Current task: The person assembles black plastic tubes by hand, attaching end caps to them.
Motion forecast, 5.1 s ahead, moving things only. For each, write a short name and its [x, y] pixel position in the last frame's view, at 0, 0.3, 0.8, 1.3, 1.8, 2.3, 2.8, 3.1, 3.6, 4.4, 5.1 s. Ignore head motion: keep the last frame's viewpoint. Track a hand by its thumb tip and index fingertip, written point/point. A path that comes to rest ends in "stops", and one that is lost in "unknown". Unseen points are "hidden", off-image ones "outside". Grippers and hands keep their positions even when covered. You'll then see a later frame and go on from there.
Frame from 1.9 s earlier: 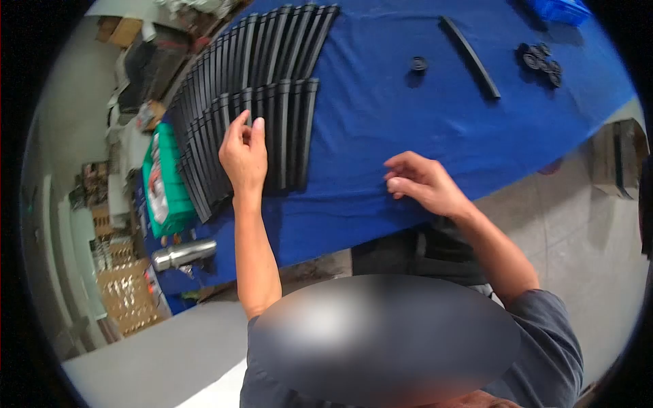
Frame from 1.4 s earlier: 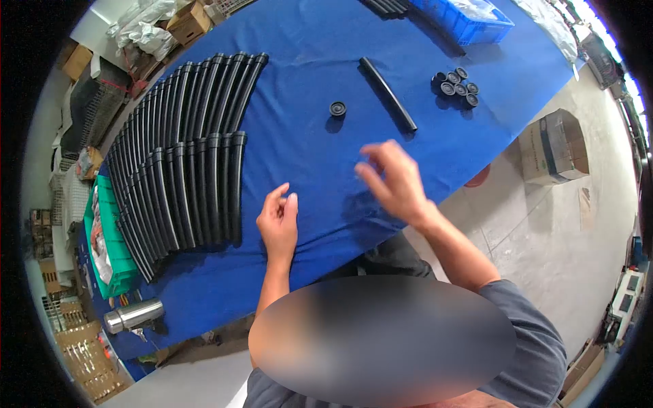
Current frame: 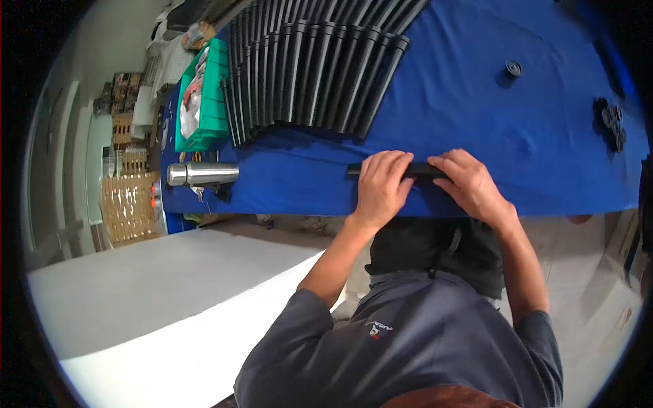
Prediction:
black plastic tube: [410, 170] [440, 168] [459, 169] [464, 169] [454, 175] [442, 176] [463, 177] [464, 177] [457, 177] [435, 174] [408, 153]
left hand: [407, 180]/[410, 156] [412, 182]/[416, 157] [410, 186]/[411, 163] [414, 186]/[417, 162] [393, 177]/[395, 149] [373, 170]/[393, 171] [416, 181]/[420, 160] [415, 182]/[423, 163] [419, 187]/[418, 160] [431, 205]/[435, 203] [421, 159]/[422, 141]
right hand: [440, 183]/[435, 160] [449, 180]/[446, 159] [456, 181]/[454, 161] [462, 178]/[461, 163] [444, 213]/[445, 164] [448, 190]/[447, 162] [449, 189]/[450, 163] [453, 191]/[451, 164] [454, 190]/[453, 169] [448, 183]/[453, 169] [505, 91]/[515, 57]

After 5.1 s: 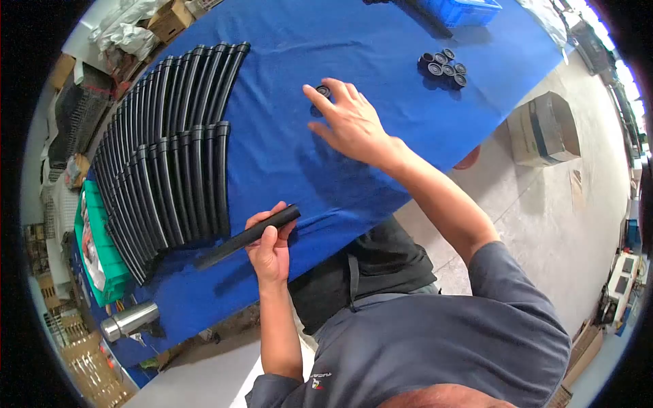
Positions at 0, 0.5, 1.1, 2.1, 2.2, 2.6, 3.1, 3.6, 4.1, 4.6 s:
black round end cap: [322, 94] [325, 86] [301, 202] [307, 215] [310, 212] [312, 215] [311, 218] [310, 219] [308, 219] [312, 215]
left hand: [272, 228]/[266, 212] [272, 225]/[267, 210] [258, 229]/[256, 213] [260, 241]/[258, 223] [271, 234]/[266, 218] [274, 232]/[272, 218] [276, 232]/[273, 220] [277, 231]/[274, 220] [258, 247]/[257, 227] [262, 243]/[264, 224]
right hand: [315, 122]/[309, 87] [326, 101]/[316, 91] [299, 213]/[293, 194] [306, 227]/[298, 206] [307, 225]/[300, 204] [310, 227]/[301, 206] [310, 229]/[301, 209] [307, 231]/[299, 212] [299, 238]/[296, 217] [300, 231]/[296, 213]

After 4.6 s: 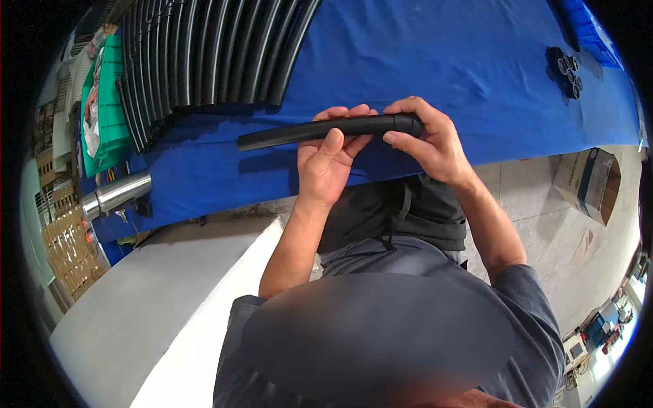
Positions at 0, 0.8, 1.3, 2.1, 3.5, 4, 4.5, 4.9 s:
black plastic tube: [318, 130] [332, 129] [331, 126] [339, 127] [340, 127] [334, 131] [328, 132] [328, 130]
black round end cap: [407, 124] [419, 128] [418, 127] [423, 133] [421, 135] stops
right hand: [388, 137]/[390, 113] [395, 132]/[401, 106] [397, 137]/[402, 114] [399, 145]/[403, 117] [398, 145]/[401, 123] [396, 145]/[398, 128] [397, 146]/[395, 128] [394, 139]/[400, 121]

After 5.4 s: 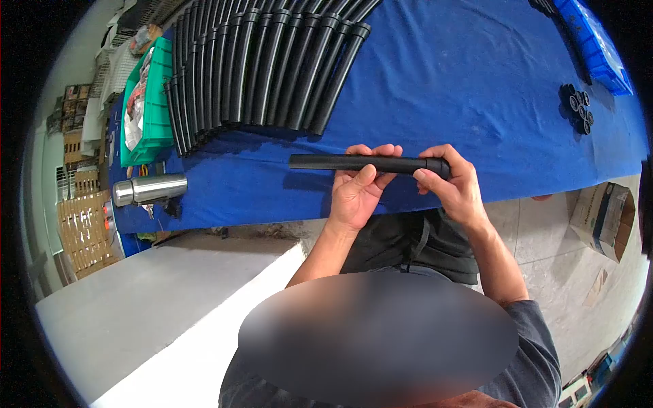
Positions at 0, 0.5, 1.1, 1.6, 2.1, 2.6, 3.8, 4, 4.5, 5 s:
black plastic tube: [362, 162] [365, 160] [366, 161] [366, 159] [367, 159] [368, 159] [385, 133] [409, 140] [420, 117] [425, 119]
black round end cap: [438, 168] [438, 172] [441, 168] [439, 163] [438, 163] [439, 164] [444, 92] [452, 91] [448, 86] [447, 87]
left hand: [371, 168]/[368, 148] [367, 165]/[370, 147] [368, 166]/[372, 148] [367, 162]/[372, 146] [365, 161]/[371, 146] [365, 161]/[370, 145] [329, 178]/[357, 141] [340, 167]/[370, 153] [409, 142]/[397, 112] [423, 144]/[404, 127]
right hand: [417, 171]/[422, 161] [417, 177]/[426, 156] [422, 172]/[430, 158] [421, 170]/[427, 152] [421, 169]/[429, 158] [424, 171]/[429, 156] [439, 106]/[431, 93] [450, 117]/[436, 100] [433, 99]/[431, 101] [432, 98]/[430, 98]

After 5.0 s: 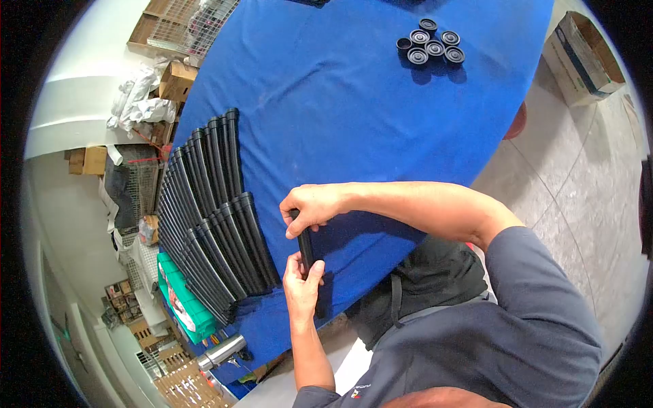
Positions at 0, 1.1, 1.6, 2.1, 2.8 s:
black plastic tube: [305, 246] [284, 252] [217, 262] [220, 248] [221, 248]
black round end cap: [296, 214] [279, 214] [200, 231] [207, 223] [208, 222]
left hand: [321, 259]/[309, 250] [301, 265]/[282, 254] [222, 262]/[209, 259] [229, 251]/[216, 250] [225, 251]/[209, 248]
right hand: [289, 238]/[296, 229] [273, 221]/[275, 208] [272, 211]/[281, 200] stops

